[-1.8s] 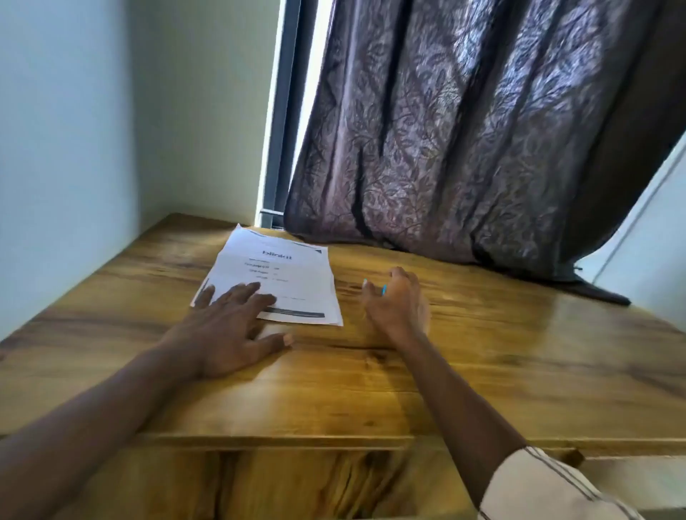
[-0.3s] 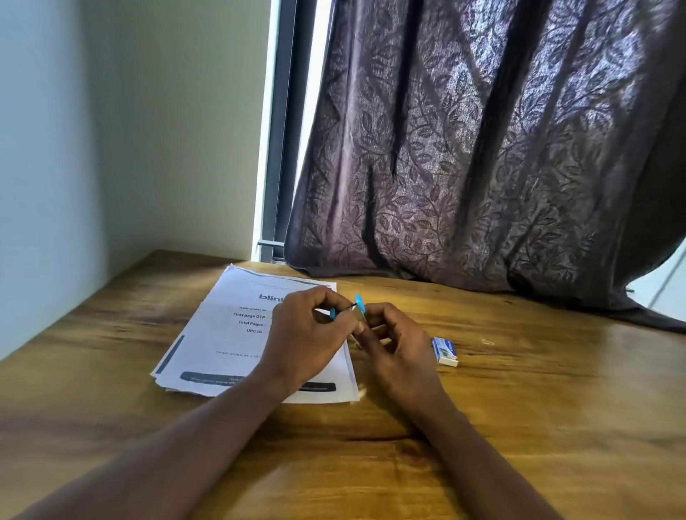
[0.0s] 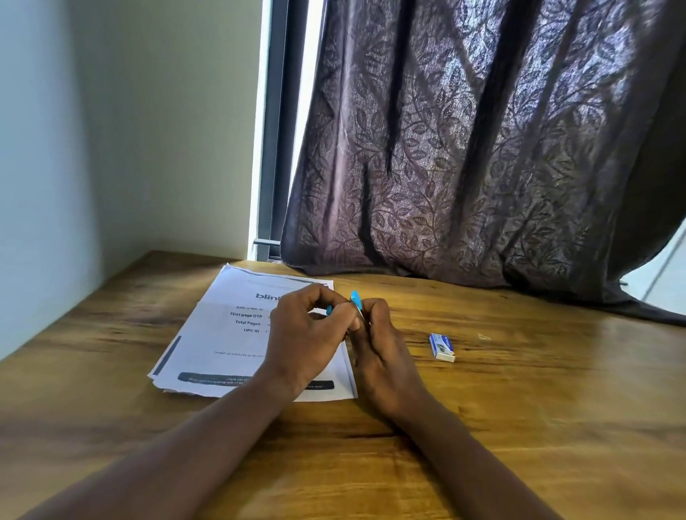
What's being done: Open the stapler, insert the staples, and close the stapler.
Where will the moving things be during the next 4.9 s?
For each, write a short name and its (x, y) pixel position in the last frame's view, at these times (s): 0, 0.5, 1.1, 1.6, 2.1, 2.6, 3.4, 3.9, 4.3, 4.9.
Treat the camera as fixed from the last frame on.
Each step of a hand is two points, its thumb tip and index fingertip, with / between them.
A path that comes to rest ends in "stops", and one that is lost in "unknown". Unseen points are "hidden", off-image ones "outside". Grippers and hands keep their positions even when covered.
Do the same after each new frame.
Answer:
metal stapler with blue tips: (354, 311) (373, 324) (343, 304) (362, 364) (370, 373) (366, 376) (359, 366) (352, 347) (366, 357) (362, 358)
left hand: (348, 308)/(355, 312) (344, 295)/(353, 297) (285, 270)/(292, 257) (328, 297)/(341, 283) (338, 303)/(351, 291) (330, 307)/(350, 300) (337, 309)/(337, 298) (319, 292)/(322, 281) (345, 321)/(346, 313) (343, 333)/(347, 325)
right hand: (349, 317)/(347, 317) (373, 303)/(372, 312) (369, 313)/(368, 301) (360, 312)/(326, 322) (348, 319)/(331, 332) (354, 328)/(335, 330) (346, 314)/(329, 328) (346, 330)/(340, 331) (355, 333)/(346, 334) (352, 332)/(350, 333)

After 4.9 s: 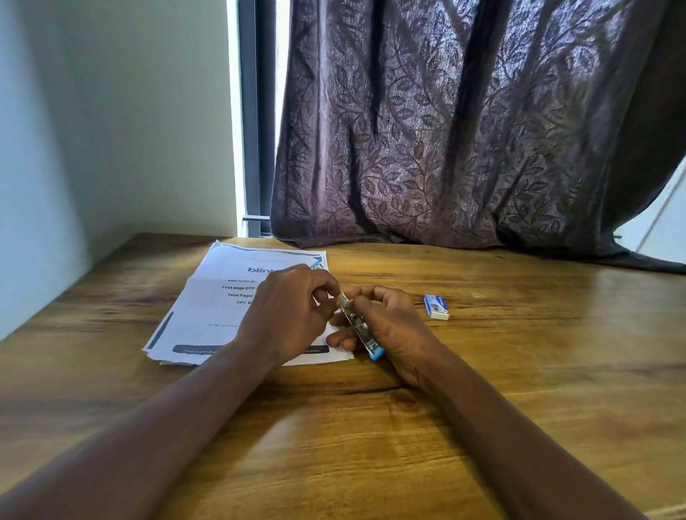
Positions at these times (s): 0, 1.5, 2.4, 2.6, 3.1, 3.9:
metal stapler with blue tips: (355, 319) (421, 296) (404, 330) (413, 329) (398, 340) (392, 341)
small blue and white staple box: (435, 307) (435, 307) (435, 307) (435, 307) (435, 307) (340, 256)
left hand: (335, 298)/(339, 290) (378, 303)/(377, 298) (377, 321)/(368, 302) (429, 372)/(397, 326) (375, 339)/(380, 317) (338, 257)/(331, 238)
right hand: (344, 296)/(343, 298) (419, 289)/(421, 286) (404, 307)/(408, 309) (415, 307)/(416, 319) (417, 320)/(420, 333) (348, 275)/(353, 239)

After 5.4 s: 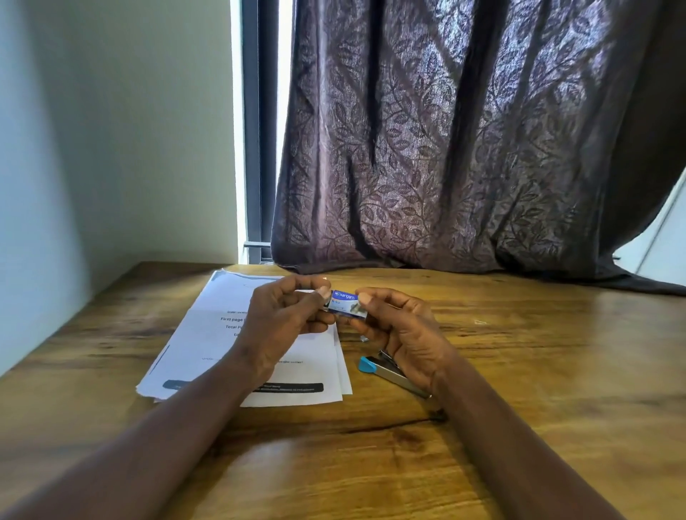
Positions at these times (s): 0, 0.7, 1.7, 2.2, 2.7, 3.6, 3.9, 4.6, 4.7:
small blue and white staple box: (345, 303) (352, 304) (352, 305) (352, 306) (353, 307) (406, 316) (405, 317) (393, 309) (390, 309)
short strip of staples: (363, 339) (363, 339) (363, 339) (363, 339) (363, 339) (363, 339) (363, 339) (371, 314) hidden
left hand: (326, 292)/(327, 283) (327, 293)/(326, 281) (324, 293)/(325, 294) (320, 291)/(321, 288) (328, 297)/(323, 291) (357, 357)/(364, 351) (349, 335)/(357, 324) (373, 313)/(374, 317) (371, 298)/(373, 304)
right hand: (362, 297)/(355, 293) (364, 301)/(357, 292) (364, 304)/(357, 294) (358, 308)/(356, 295) (357, 309)/(358, 296) (415, 315)/(409, 304) (414, 316)/(407, 305) (398, 309)/(393, 298) (393, 309)/(388, 299)

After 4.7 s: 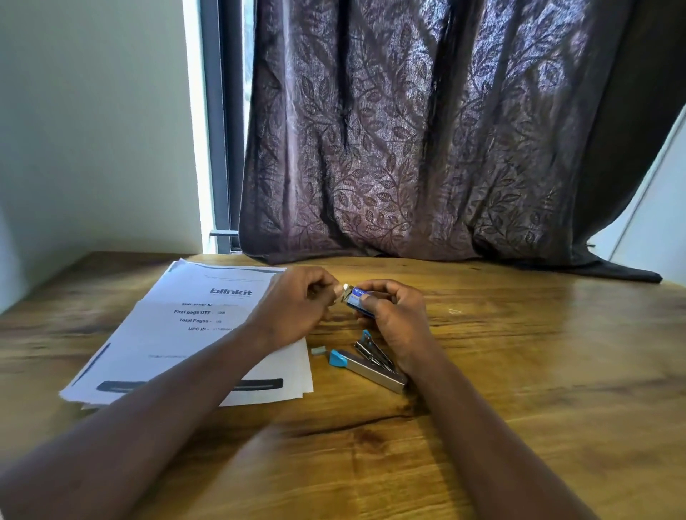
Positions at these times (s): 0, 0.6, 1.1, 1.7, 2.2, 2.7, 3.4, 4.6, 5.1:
small blue and white staple box: (359, 299) (345, 304) (348, 301) (348, 299) (350, 300) (350, 295) (343, 291) (338, 293) (330, 320)
left hand: (338, 287)/(341, 294) (336, 287)/(340, 282) (327, 283)/(330, 278) (328, 288)/(333, 283) (330, 296)/(330, 283) (330, 294)/(329, 283) (322, 286)/(322, 275) (350, 316)/(343, 267) (340, 331)/(337, 300)
right hand: (363, 299)/(357, 288) (350, 301)/(348, 294) (363, 316)/(344, 294) (354, 304)/(344, 290) (357, 305)/(344, 287) (364, 290)/(350, 283) (351, 293)/(350, 284) (349, 281)/(348, 285) (357, 309)/(360, 317)

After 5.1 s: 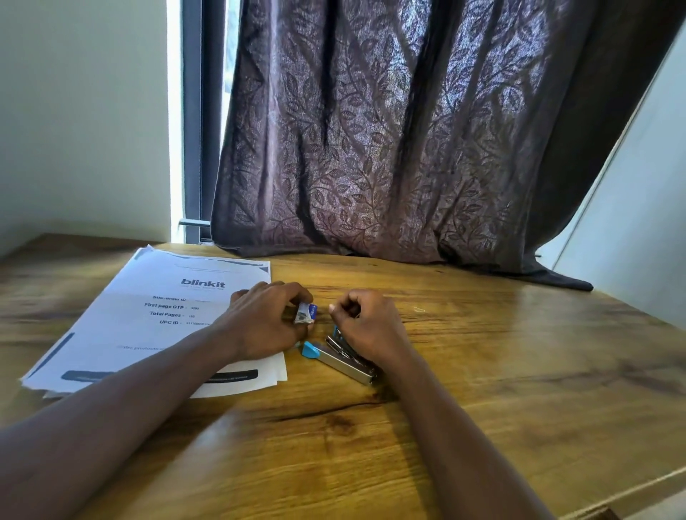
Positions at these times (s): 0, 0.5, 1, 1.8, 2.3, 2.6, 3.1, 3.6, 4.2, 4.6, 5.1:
metal stapler with blue tips: (342, 359) (339, 360) (344, 359) (334, 357) (348, 360) (347, 363) (348, 360) (363, 348) (346, 337) (331, 347) (325, 354)
short strip of staples: hidden hidden hidden hidden hidden hidden (339, 325) (346, 326) (327, 283) (320, 292) (328, 313)
left hand: (313, 324)/(312, 295) (303, 337)/(294, 326) (302, 337)/(297, 333) (338, 307)/(346, 295) (344, 319)/(361, 291) (342, 322)/(356, 305) (345, 334)/(356, 318) (356, 334)/(374, 306) (332, 288)/(337, 276) (317, 288)/(333, 278) (328, 313)/(337, 300)
right hand: (330, 304)/(333, 312) (332, 336)/(340, 340) (331, 338)/(340, 341) (346, 293)/(338, 288) (354, 291)/(343, 291) (352, 290)/(342, 290) (357, 291)/(346, 298) (392, 287)/(376, 283) (349, 320)/(371, 280) (334, 334)/(343, 273) (331, 321)/(318, 295)

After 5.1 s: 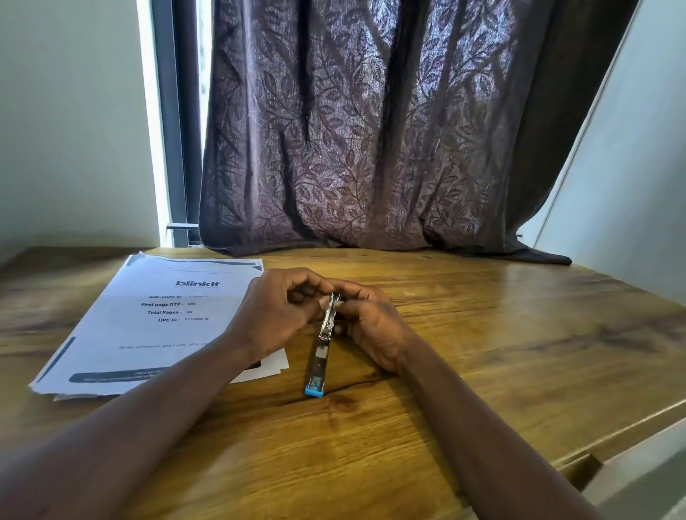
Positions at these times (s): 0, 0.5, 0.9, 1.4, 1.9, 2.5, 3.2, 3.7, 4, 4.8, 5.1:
left hand: (323, 302)/(331, 289) (327, 307)/(339, 298) (325, 310)/(335, 300) (324, 313)/(335, 309) (325, 311)/(334, 312) (325, 310)/(330, 308) (326, 306)/(331, 305) (325, 312)/(331, 310) (324, 315)/(327, 311) (325, 305)/(325, 305) (321, 325)/(325, 305)
right hand: (327, 309)/(313, 286) (327, 302)/(320, 283) (335, 298)/(319, 291) (334, 298)/(317, 294) (333, 299)/(317, 295) (331, 299)/(316, 295) (331, 298)/(317, 295) (331, 299)/(316, 296) (329, 301)/(317, 297) (323, 312)/(316, 286) (326, 311)/(322, 284)

